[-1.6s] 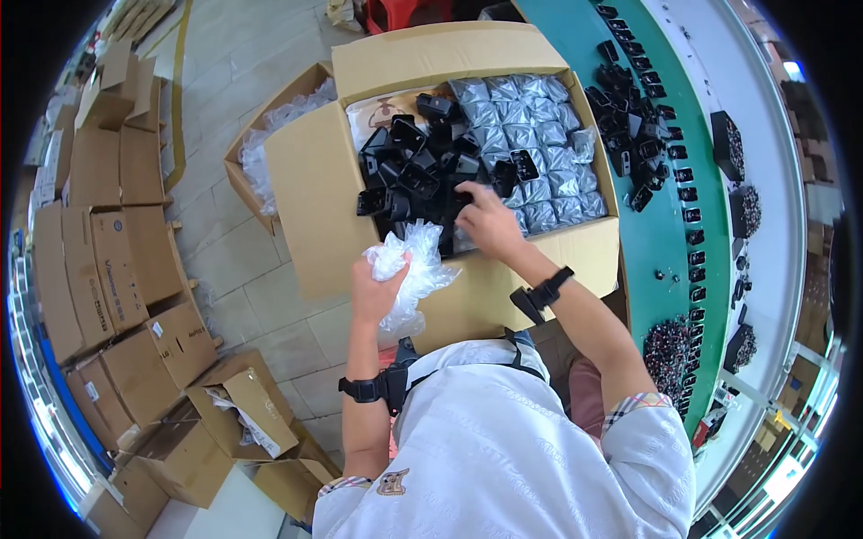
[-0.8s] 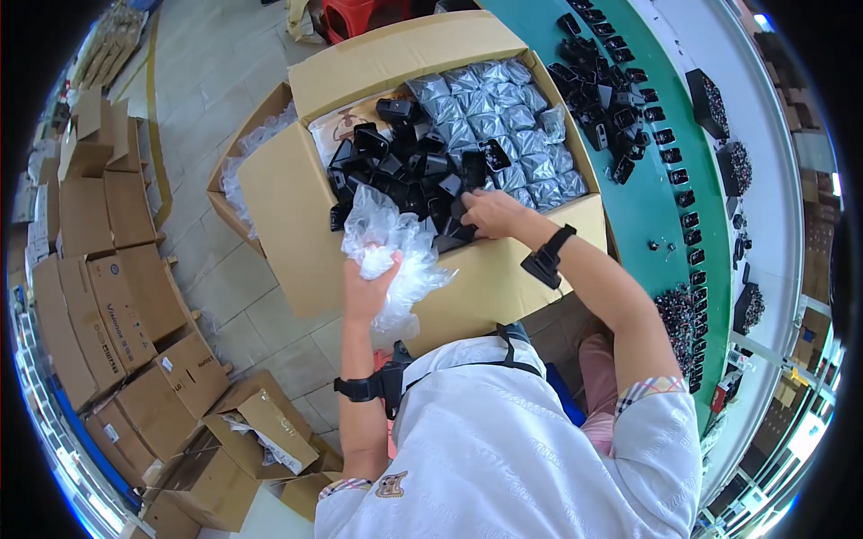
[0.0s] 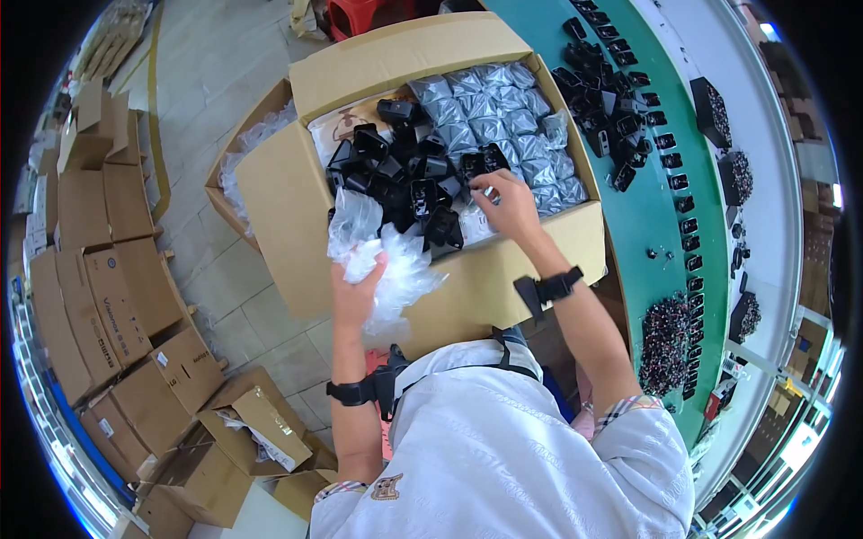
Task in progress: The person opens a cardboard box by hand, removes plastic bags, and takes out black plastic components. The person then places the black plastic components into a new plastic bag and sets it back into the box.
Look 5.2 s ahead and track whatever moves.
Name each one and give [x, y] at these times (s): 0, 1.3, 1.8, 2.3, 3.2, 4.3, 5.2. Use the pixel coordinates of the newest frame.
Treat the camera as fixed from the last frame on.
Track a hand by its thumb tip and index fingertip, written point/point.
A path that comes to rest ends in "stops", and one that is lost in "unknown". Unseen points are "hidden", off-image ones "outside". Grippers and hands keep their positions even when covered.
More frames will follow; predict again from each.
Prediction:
bunch of clear plastic bags: [382, 272] [409, 275] [427, 291] [426, 264] [396, 260] [430, 248] [402, 248]
clear plastic bag: hidden hidden hidden hidden [455, 137] [432, 164] [394, 193]
left hand: [386, 258]/[378, 245] [404, 275]/[396, 250] [430, 280]/[421, 263] [433, 255]/[424, 224] [393, 248]/[382, 238] [432, 232]/[413, 200] [395, 241]/[383, 234]
right hand: [474, 197]/[470, 186] [448, 186]/[443, 164] [458, 175]/[454, 171] [437, 217]/[442, 211] [455, 139]/[457, 134] [445, 181]/[448, 169] [437, 128]/[435, 110]

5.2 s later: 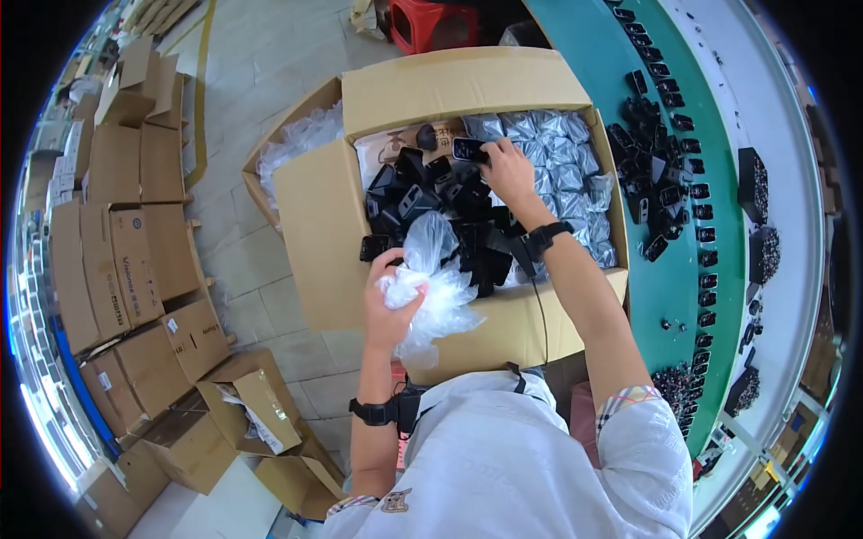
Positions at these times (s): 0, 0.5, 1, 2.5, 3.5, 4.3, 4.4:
bunch of clear plastic bags: [429, 294] [451, 300] [456, 298] [437, 297] [467, 296] [464, 324] [453, 318]
clear plastic bag: [429, 239] [457, 245] [464, 248] hidden hidden hidden hidden
clear plastic bag: hidden hidden hidden hidden hidden [530, 158] [518, 176]
left hand: [423, 287]/[413, 277] [447, 296]/[436, 273] [450, 293]/[442, 273] [428, 301]/[410, 284] [474, 305]/[461, 286] [465, 322]/[450, 307] [458, 317]/[443, 303]
right hand: [481, 167]/[483, 149] [484, 169]/[490, 157] [488, 172]/[494, 160] [473, 138]/[465, 126] [485, 263]/[483, 260] [519, 180]/[521, 179] [523, 195]/[525, 195]

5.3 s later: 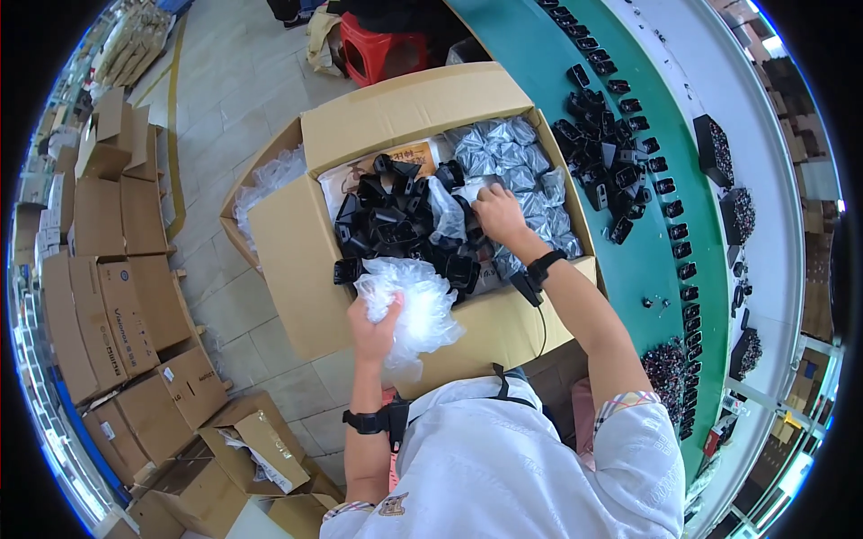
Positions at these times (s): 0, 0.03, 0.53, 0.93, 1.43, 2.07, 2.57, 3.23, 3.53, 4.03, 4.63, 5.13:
bunch of clear plastic bags: [410, 306] [413, 309] [436, 305] [399, 271] [364, 232] [422, 345] [427, 317] [433, 296] [434, 297] [442, 275] [465, 212] [494, 214]
clear plastic bag: [446, 212] [446, 212] [446, 212] [446, 212] [350, 183] hidden hidden hidden hidden hidden hidden hidden
clear plastic bag: [477, 191] [477, 194] [446, 224] hidden hidden hidden hidden hidden hidden hidden hidden hidden
left hand: [398, 300]/[394, 294] [400, 301]/[397, 294] [433, 300]/[428, 279] [385, 242]/[350, 204] [359, 210]/[344, 195] [411, 332]/[417, 320] [419, 305]/[424, 297] [428, 281]/[424, 264] [427, 282]/[417, 247] [410, 254]/[416, 242] [463, 223]/[450, 205] [516, 228]/[504, 203]
right hand: [486, 221]/[481, 214] [484, 218]/[481, 212] [449, 260]/[454, 255] [440, 194]/[452, 185] [510, 180]/[502, 176] [456, 160]/[458, 155] [469, 155]/[476, 153] [474, 195]/[483, 193] [424, 261]/[420, 254] [401, 242]/[401, 231] [462, 209]/[447, 208] [467, 204]/[452, 205]

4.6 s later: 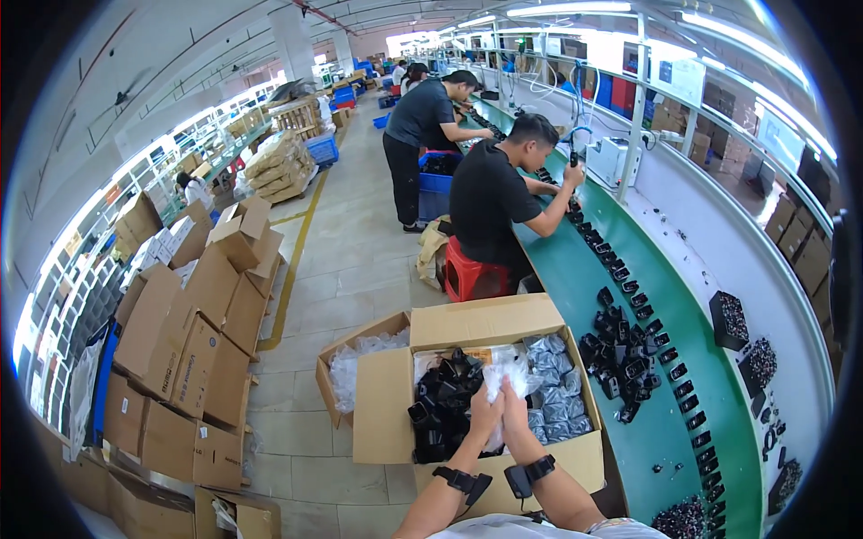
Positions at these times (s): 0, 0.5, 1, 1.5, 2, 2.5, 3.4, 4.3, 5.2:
bunch of clear plastic bags: [504, 384] [522, 387] [528, 400] [531, 390] [505, 399] [504, 416] [482, 468] [483, 468] [625, 453]
left hand: [501, 389]/[496, 378] [530, 389]/[525, 374] [536, 383]/[532, 385] [526, 380]/[531, 379] [494, 396]/[517, 387] [511, 417]/[524, 414] [495, 468]/[488, 463] [499, 466]/[492, 463] [572, 532]/[581, 509]
right hand: [502, 381]/[494, 383] [508, 384]/[498, 384] [539, 388]/[527, 387] [531, 374]/[531, 379] [507, 402]/[513, 386] [522, 423]/[516, 400] [525, 422]/[525, 414] [537, 416]/[537, 414] [532, 412]/[537, 410]

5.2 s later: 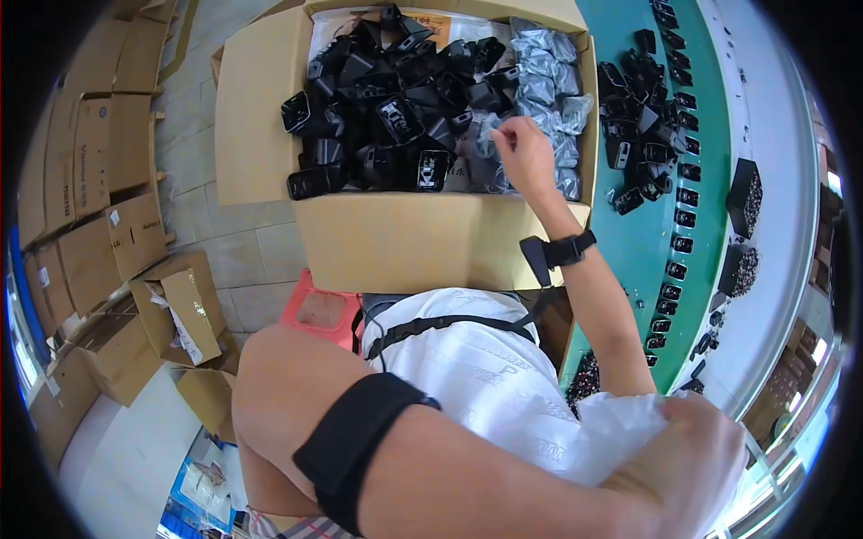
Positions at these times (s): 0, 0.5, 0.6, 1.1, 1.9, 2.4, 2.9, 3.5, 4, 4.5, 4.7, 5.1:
bunch of clear plastic bags: [681, 420] [565, 271] [490, 255] [398, 253] [385, 252] [401, 246] [392, 249] [400, 248] [402, 247] [414, 242] [406, 242] [402, 242]
small bunch of clear plastic bags: [485, 139] [497, 137] [497, 143] [478, 201] [475, 188] [548, 184] [518, 202] [537, 183] [524, 167] [527, 168] [536, 167] [535, 165]
left hand: outside/[553, 513] [536, 312]/[537, 291] [487, 292]/[478, 273] [422, 264]/[411, 254] [413, 266]/[400, 251] [427, 262]/[415, 248] [416, 264]/[406, 241] [426, 264]/[416, 248] [429, 263]/[418, 249] [438, 260]/[427, 245] [431, 259]/[420, 246] [429, 259]/[419, 243]
right hand: [488, 131]/[498, 130] [518, 145]/[521, 132] [519, 150]/[521, 139] [472, 157]/[466, 148] [468, 148]/[474, 146] [535, 155]/[540, 153] [503, 174]/[507, 171] [524, 155]/[522, 139] [518, 139]/[525, 141] [513, 128]/[514, 121] [517, 132]/[517, 134] [546, 128]/[548, 133]

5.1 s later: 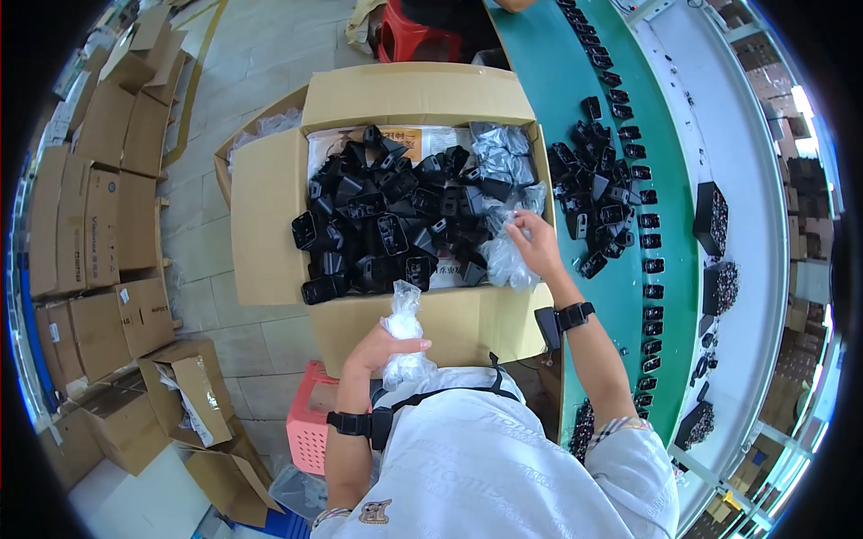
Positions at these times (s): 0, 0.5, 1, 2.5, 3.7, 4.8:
bunch of clear plastic bags: [405, 334] [408, 329] [401, 328] [394, 312] stops
small bunch of clear plastic bags: [508, 256] [515, 211] [503, 215] [464, 251] [516, 236] [453, 273]
left hand: [428, 346]/[419, 334] [428, 343]/[421, 326] [422, 339]/[415, 327] [415, 322]/[410, 314] stops
right hand: [514, 222]/[517, 225] [497, 185]/[491, 167] [487, 180]/[491, 178] [452, 219]/[462, 220] [503, 206]/[496, 199] [445, 240]/[443, 228]

